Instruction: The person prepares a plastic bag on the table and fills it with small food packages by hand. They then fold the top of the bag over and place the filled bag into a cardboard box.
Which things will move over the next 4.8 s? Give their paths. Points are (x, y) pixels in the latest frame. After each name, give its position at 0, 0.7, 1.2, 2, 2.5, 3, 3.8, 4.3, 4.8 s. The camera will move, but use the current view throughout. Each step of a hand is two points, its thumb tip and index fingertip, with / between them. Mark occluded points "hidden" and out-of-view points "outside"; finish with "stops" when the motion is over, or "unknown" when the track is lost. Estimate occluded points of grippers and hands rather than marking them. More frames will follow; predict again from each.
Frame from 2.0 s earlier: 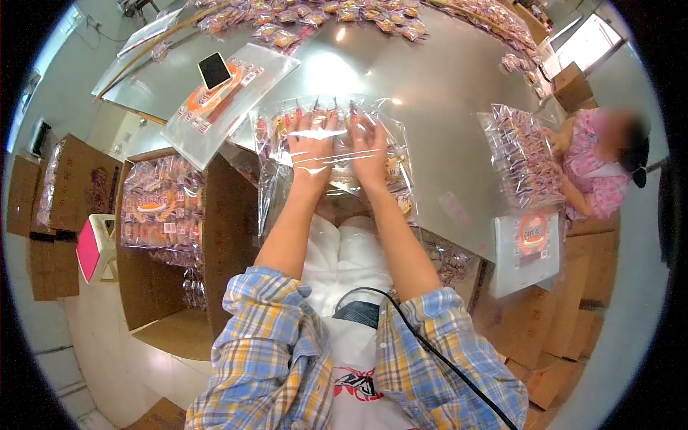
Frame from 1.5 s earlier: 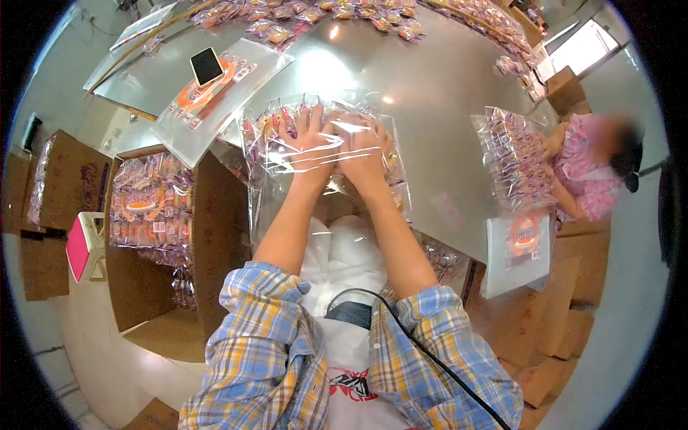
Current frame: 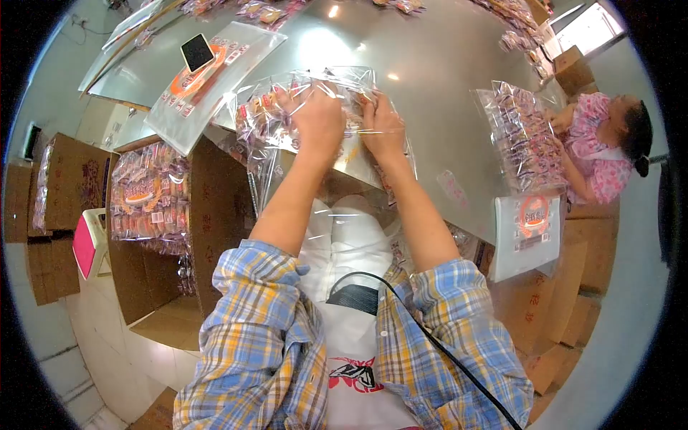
row of wrapped snack cakes: (303, 110) (301, 112) (299, 113) (302, 114) (304, 111) (302, 111) (293, 111) (286, 113) (291, 109)
wrapped snack cake: (401, 182) (401, 182) (401, 182) (401, 182) (401, 182) (401, 182) (368, 211) (353, 201) (347, 144)
left hand: (334, 107)/(329, 92) (331, 102)/(328, 81) (347, 105)/(346, 89) (338, 107)/(341, 92) (347, 111)/(345, 96) (365, 120)/(358, 91) (338, 107)/(343, 82) (324, 112)/(315, 84) (318, 108)/(323, 86)
right hand: (370, 102)/(374, 100) (357, 112)/(369, 92) (371, 128)/(362, 102) (369, 129)/(391, 121) (365, 130)/(381, 109) (409, 186)/(421, 177) (376, 229)/(377, 227) (351, 214)/(359, 197) (343, 155)/(358, 131)

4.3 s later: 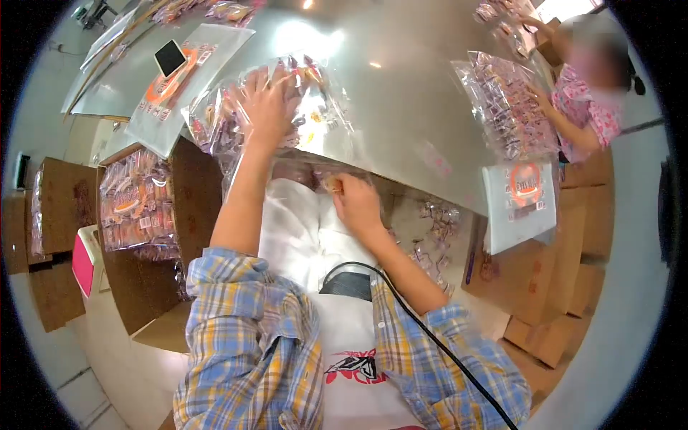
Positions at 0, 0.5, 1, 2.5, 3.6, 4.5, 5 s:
clear plastic bag: (285, 134) (284, 133) (271, 134) (270, 136) (267, 134) (303, 121) (312, 132)
row of wrapped snack cakes: (256, 103) (261, 98) (258, 98) (246, 103) (246, 102) (293, 84) (314, 92)
wrapped snack cake: (333, 184) (317, 125) (308, 137) (307, 84) (311, 76) hidden hidden
left hand: (294, 97)/(282, 71) (287, 94)/(289, 71) (282, 89)/(271, 75) (266, 96)/(268, 77) (292, 79)/(291, 60) (337, 89)/(344, 68) (384, 120)/(384, 94)
right hand: (332, 196)/(339, 178) (314, 136)/(327, 111) (312, 152)/(298, 136) (290, 90)/(306, 74) (302, 78)/(312, 70) (410, 156)/(411, 146) (399, 174)/(404, 169)

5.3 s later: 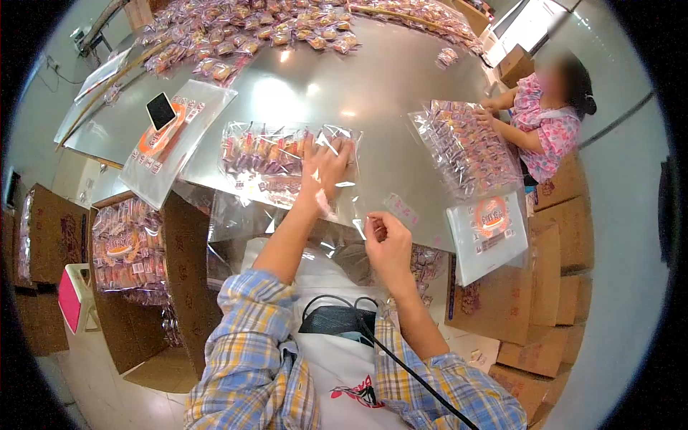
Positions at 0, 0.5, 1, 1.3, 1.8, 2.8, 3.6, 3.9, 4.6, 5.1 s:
clear plastic bag: (287, 193) (295, 193) (292, 197) (302, 222) (288, 186) (287, 175) (284, 173) stops
left hand: (348, 166)/(349, 141) (281, 170)/(287, 142) (302, 199)/(296, 179) (273, 260)/(269, 250) (265, 196)/(259, 175) (273, 155)/(272, 139) (272, 153)/(281, 135) (279, 155)/(282, 136) (282, 157)/(278, 137) (283, 153)/(276, 136)
right hand: (366, 223)/(371, 215) (279, 314)/(271, 304) (323, 306)/(321, 292) (326, 300)/(328, 276) (282, 204)/(289, 181) (277, 180)/(281, 178) (278, 181)/(280, 178) (279, 183)/(283, 181) (284, 175)/(286, 159) (275, 228)/(266, 202)

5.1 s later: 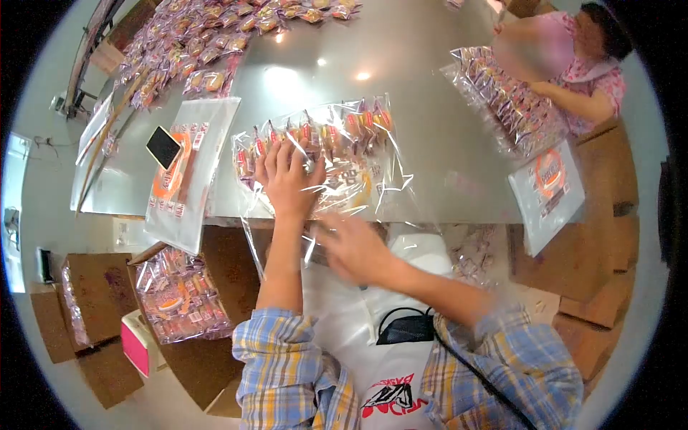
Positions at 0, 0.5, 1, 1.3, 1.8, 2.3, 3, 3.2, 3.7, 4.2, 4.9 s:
clear plastic bag: (323, 178) (320, 176) (293, 190) (294, 188) (308, 185) (314, 190) stops
row of wrapped snack cakes: (313, 138) (307, 142) (289, 158) (291, 151) (296, 142) (306, 142) (305, 140) (306, 139) (304, 137) stops
wrapped snack cake: (204, 82) (204, 82) (193, 76) (210, 77) (312, 98) (321, 227) (323, 158) (310, 162) (306, 156) (306, 159) (306, 135)
left hand: (316, 157)/(302, 141) (310, 159)/(299, 139) (311, 170)/(300, 155) (311, 167)/(302, 149) (308, 162)/(293, 136) (312, 157)/(294, 138) (313, 158)/(296, 138) (312, 158)/(296, 138) (309, 160)/(295, 143) (304, 159)/(295, 137) (296, 158)/(293, 140)
right hand: (332, 251)/(315, 227) (325, 63)/(326, 42) (195, 92)/(181, 71) (217, 91)/(209, 77) (360, 103)/(338, 81) (328, 245)/(340, 191) (324, 181)/(337, 151) (318, 186)/(332, 145) (313, 170)/(341, 147) (328, 168)/(313, 141) (323, 150)/(326, 133)

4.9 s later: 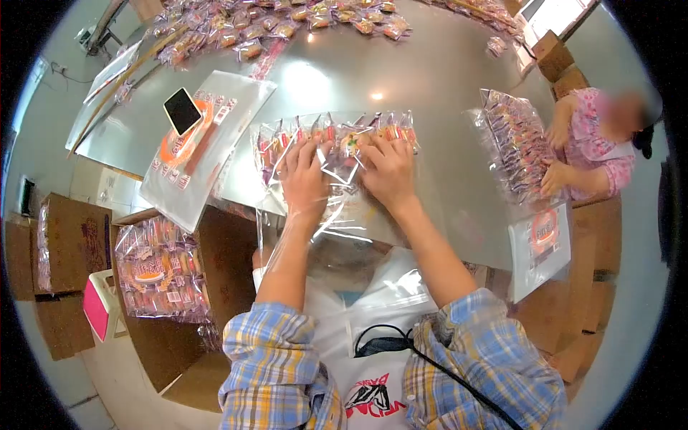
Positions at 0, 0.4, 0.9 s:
left hand: (325, 161)/(328, 143) (328, 158)/(323, 137) (334, 148)/(327, 132)
right hand: (353, 162)/(362, 146) (342, 158)/(340, 133) (360, 152)/(353, 117)

